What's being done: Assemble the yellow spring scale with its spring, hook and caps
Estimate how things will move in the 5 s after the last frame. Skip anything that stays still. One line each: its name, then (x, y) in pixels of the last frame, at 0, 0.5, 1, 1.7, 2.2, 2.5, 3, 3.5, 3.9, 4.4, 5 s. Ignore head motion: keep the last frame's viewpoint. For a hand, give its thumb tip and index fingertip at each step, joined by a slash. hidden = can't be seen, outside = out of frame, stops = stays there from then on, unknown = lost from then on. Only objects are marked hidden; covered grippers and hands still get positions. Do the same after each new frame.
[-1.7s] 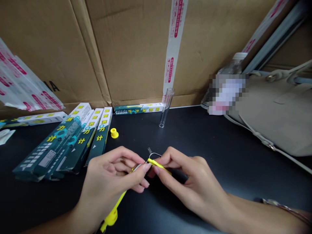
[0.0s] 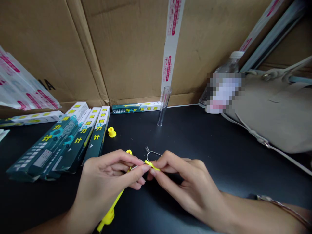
yellow plunger rod with spring and hook: (118, 196) (120, 199) (129, 174) (123, 186) (129, 153) (134, 157) (133, 166) (134, 170) (135, 173) (121, 166) (122, 168)
flat yellow plastic stem with hole: (153, 166) (153, 167) (153, 159) (155, 155) (158, 153) (157, 154) (159, 164) (158, 171) (159, 170) (158, 161) (163, 171)
left hand: (148, 166)/(145, 167) (149, 170)/(142, 174) (152, 167)/(144, 167) (154, 158)/(145, 148) (141, 147)/(140, 169) (141, 156)/(139, 179) (139, 163)/(131, 187) (141, 166)/(136, 188) (140, 169)/(134, 190) (135, 169)/(130, 191) (137, 174)/(133, 194)
right hand: (154, 172)/(152, 180) (156, 171)/(155, 180) (151, 164)/(150, 168) (153, 158)/(150, 160) (156, 157)/(152, 158) (156, 158)/(152, 158) (157, 169)/(150, 168) (156, 176)/(151, 178) (157, 175)/(150, 177) (153, 164)/(152, 170) (148, 179)/(147, 179)

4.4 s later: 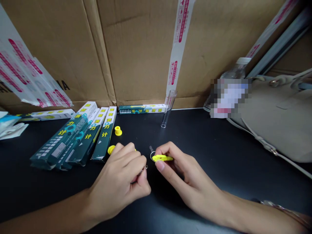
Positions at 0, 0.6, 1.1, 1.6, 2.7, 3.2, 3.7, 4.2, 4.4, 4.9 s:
flat yellow plastic stem with hole: (162, 158) (167, 167) (162, 160) (158, 170) (162, 167) (163, 164) (161, 167) (162, 168) (161, 168) (159, 176)
left hand: (141, 164)/(135, 183) (142, 168)/(138, 186) (140, 168)/(135, 188) (140, 170)/(137, 189) (142, 174)/(139, 191) (143, 172)/(139, 191) (143, 172)/(139, 191) (144, 176)/(141, 192) stops
right hand: (158, 160)/(156, 165) (152, 174)/(151, 174) (164, 165)/(149, 157) (166, 163)/(155, 167) (167, 161)/(154, 170) (170, 157)/(156, 168) (167, 161)/(154, 171) (168, 161)/(154, 172) (169, 161)/(154, 172) (166, 165)/(153, 177)

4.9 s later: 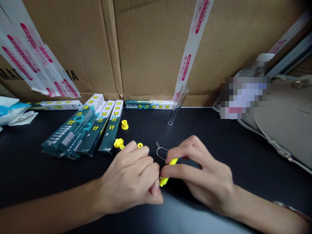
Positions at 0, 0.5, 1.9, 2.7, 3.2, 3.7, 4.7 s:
yellow plunger rod with spring and hook: (136, 158) (136, 158) (136, 159) (136, 159) (137, 159) (137, 160) (144, 165)
flat yellow plastic stem with hole: (169, 172) (171, 163) (174, 163) (170, 172) (173, 166) (172, 167) (167, 151)
left hand: (150, 170)/(146, 184) (151, 170)/(146, 184) (151, 169)/(146, 185) (152, 171)/(148, 185) (153, 172)/(148, 186) (152, 173)/(148, 187) (164, 166)/(163, 166)
right hand: (175, 161)/(162, 171) (178, 155)/(165, 166) (181, 153)/(167, 164) (179, 160)/(164, 173) (179, 155)/(167, 169) (179, 159)/(166, 172) (169, 156)/(162, 152)

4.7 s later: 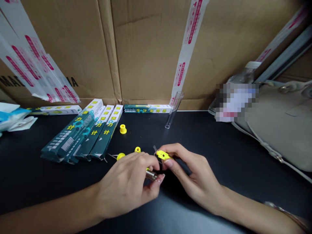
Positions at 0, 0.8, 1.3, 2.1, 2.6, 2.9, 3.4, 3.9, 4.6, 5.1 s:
yellow plunger rod with spring and hook: (141, 169) (143, 164) (141, 162) (135, 160) (133, 160) (134, 160) (131, 159) stops
flat yellow plastic stem with hole: (163, 155) (173, 153) (169, 149) (166, 153) (165, 155) (165, 154) (165, 151) (163, 149) stops
left hand: (160, 170)/(159, 169) (160, 164)/(157, 163) (158, 162)/(155, 159) (154, 152)/(152, 151) (154, 154)/(151, 154) (155, 153)/(151, 153) (152, 154)/(152, 153) (154, 151)/(153, 149) (153, 152)/(154, 152) (152, 151)/(153, 152)
right hand: (165, 160)/(159, 156) (179, 153)/(166, 163) (169, 155)/(158, 152) (167, 159)/(159, 159) (166, 161)/(153, 152) (164, 159)/(151, 148) (165, 158)/(151, 151) (165, 154)/(150, 147) (164, 155)/(150, 151) (164, 154)/(154, 158)

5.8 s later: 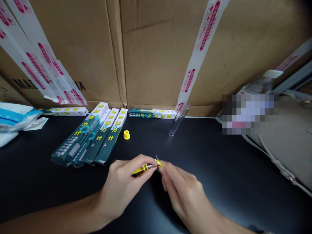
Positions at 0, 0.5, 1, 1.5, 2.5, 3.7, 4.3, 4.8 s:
yellow plunger rod with spring and hook: (138, 171) (137, 169) (143, 171) (142, 170) (140, 170) (144, 169) (143, 185) (148, 192)
flat yellow plastic stem with hole: (160, 164) (166, 162) (176, 166) (177, 168) (175, 170) (182, 168) (183, 162) (182, 163)
left hand: (154, 168)/(157, 168) (156, 163)/(156, 156) (162, 166)/(161, 160) (158, 168)/(162, 183) (152, 169)/(151, 180) (156, 167)/(157, 185) (171, 167)/(163, 162) (168, 165)/(162, 163)
right hand: (164, 171)/(161, 185) (166, 167)/(160, 175) (165, 167)/(158, 167) (166, 167)/(162, 172) (158, 170)/(153, 175) (162, 170)/(160, 175) (167, 162)/(163, 162) (164, 162)/(161, 165)

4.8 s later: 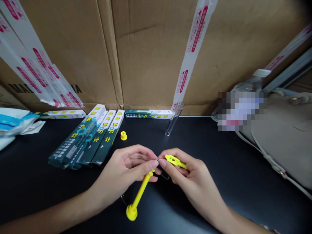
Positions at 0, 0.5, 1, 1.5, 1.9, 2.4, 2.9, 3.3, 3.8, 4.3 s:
yellow plunger rod with spring and hook: (142, 190) (141, 186) (138, 181) (133, 183) (137, 170) (140, 175) (140, 181) (133, 185) (135, 180) (138, 176)
flat yellow plastic stem with hole: (175, 161) (174, 164) (172, 169) (173, 164) (180, 154) (175, 159) (176, 160) (176, 161) (174, 163) (163, 157)
left hand: (161, 163)/(157, 162) (159, 162)/(155, 166) (152, 164)/(152, 170) (154, 180)/(161, 197) (153, 147)/(149, 155) (157, 156)/(154, 160) (162, 165)/(158, 164) (162, 165)/(160, 166) (159, 171)/(162, 180) (152, 155)/(150, 158)
right hand: (158, 161)/(156, 164) (160, 163)/(156, 167) (160, 169)/(154, 170) (163, 161)/(159, 161) (163, 158)/(163, 153) (160, 161)/(157, 160) (161, 161)/(158, 165) (161, 161)/(156, 164) (161, 164)/(157, 167) (165, 160)/(154, 152)

